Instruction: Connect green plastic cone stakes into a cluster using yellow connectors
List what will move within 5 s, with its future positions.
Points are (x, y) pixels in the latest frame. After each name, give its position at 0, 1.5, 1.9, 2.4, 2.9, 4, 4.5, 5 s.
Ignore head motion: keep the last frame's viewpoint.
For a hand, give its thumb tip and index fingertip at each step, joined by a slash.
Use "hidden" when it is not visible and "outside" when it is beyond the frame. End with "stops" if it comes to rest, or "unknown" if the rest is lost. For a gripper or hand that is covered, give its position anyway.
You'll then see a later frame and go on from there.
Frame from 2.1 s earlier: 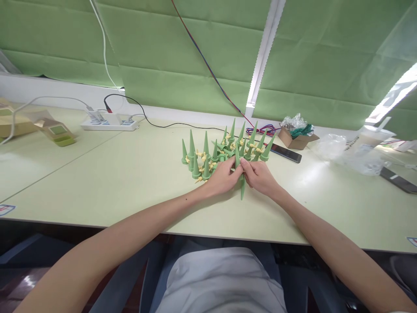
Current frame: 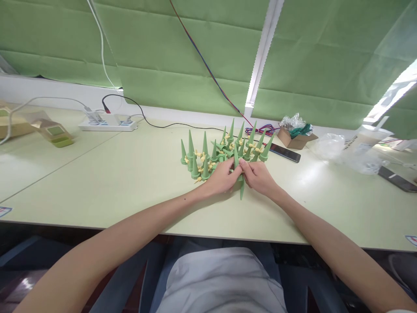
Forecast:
green plastic cone stake with yellow connector: (237, 159) (236, 161) (236, 161) (237, 162) (237, 162) (237, 169) (236, 160) (236, 159)

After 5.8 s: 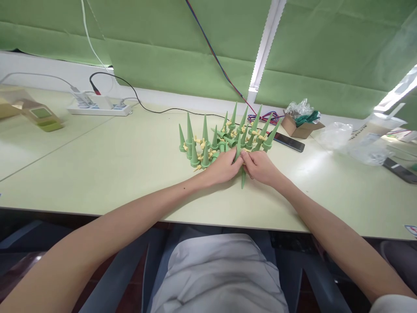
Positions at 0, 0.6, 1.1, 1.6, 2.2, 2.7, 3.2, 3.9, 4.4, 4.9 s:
left hand: (244, 155)/(238, 163) (244, 157)/(237, 164) (243, 157)/(235, 164) (243, 158)/(236, 164) (244, 159)/(236, 165) (245, 159)/(238, 166) (245, 159)/(238, 165) (246, 151)/(242, 156) (249, 150)/(241, 156) (250, 154)/(248, 155)
right hand: (240, 152)/(251, 171) (240, 155)/(252, 171) (241, 156)/(249, 173) (242, 157)/(247, 173) (243, 158)/(248, 174) (241, 158)/(246, 171) (243, 158)/(250, 174) (245, 143)/(254, 166) (251, 139)/(256, 165) (248, 138)/(258, 165)

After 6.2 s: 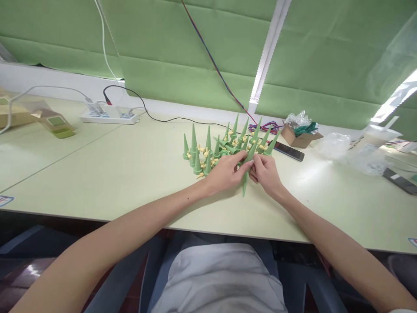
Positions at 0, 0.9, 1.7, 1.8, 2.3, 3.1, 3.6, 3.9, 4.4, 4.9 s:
green plastic cone stake with yellow connector: (250, 156) (246, 165) (250, 161) (251, 161) (251, 160) (248, 162) (246, 162) (247, 161) (250, 158) (254, 161)
left hand: (253, 162)/(241, 169) (254, 155)/(250, 167) (252, 165)/(246, 170) (251, 166)/(250, 167) (256, 166)/(245, 171) (260, 157)/(245, 166) (255, 155)/(247, 165) (258, 160)/(248, 168) (254, 165)/(242, 170) (252, 168)/(254, 172)
right hand: (249, 150)/(259, 170) (251, 152)/(255, 173) (246, 153)/(259, 171) (246, 153)/(259, 171) (244, 158)/(260, 171) (247, 152)/(259, 173) (250, 153)/(258, 171) (249, 153)/(259, 170) (250, 152)/(259, 169) (245, 152)/(256, 170)

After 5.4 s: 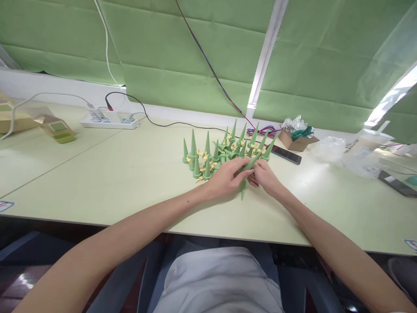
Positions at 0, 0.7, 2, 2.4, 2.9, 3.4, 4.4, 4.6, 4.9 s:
left hand: (252, 170)/(250, 175) (254, 162)/(243, 173) (253, 166)/(246, 172) (250, 168)/(241, 174) (249, 170)/(252, 170) (251, 170)/(250, 173) (254, 171)/(244, 176) (253, 172)/(244, 178) (253, 173)/(243, 180)
right hand: (241, 158)/(254, 175) (242, 158)/(255, 176) (246, 157)/(254, 172) (246, 155)/(255, 172) (242, 155)/(254, 174) (241, 156)/(253, 175) (249, 171)/(253, 177) (250, 173)/(253, 179) (250, 176)/(254, 180)

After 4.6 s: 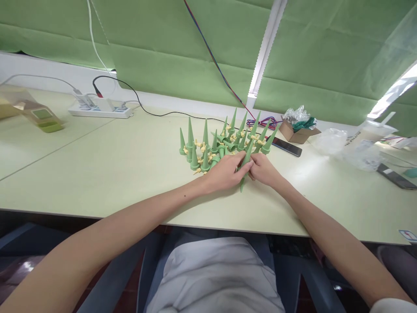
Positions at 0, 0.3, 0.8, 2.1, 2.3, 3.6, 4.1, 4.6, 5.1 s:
left hand: (252, 164)/(243, 170) (252, 165)/(242, 172) (251, 164)/(240, 169) (251, 165)/(241, 172) (251, 164)/(240, 172) (249, 167)/(238, 177) (249, 168)/(239, 179) (249, 168)/(238, 179) (250, 166)/(238, 176)

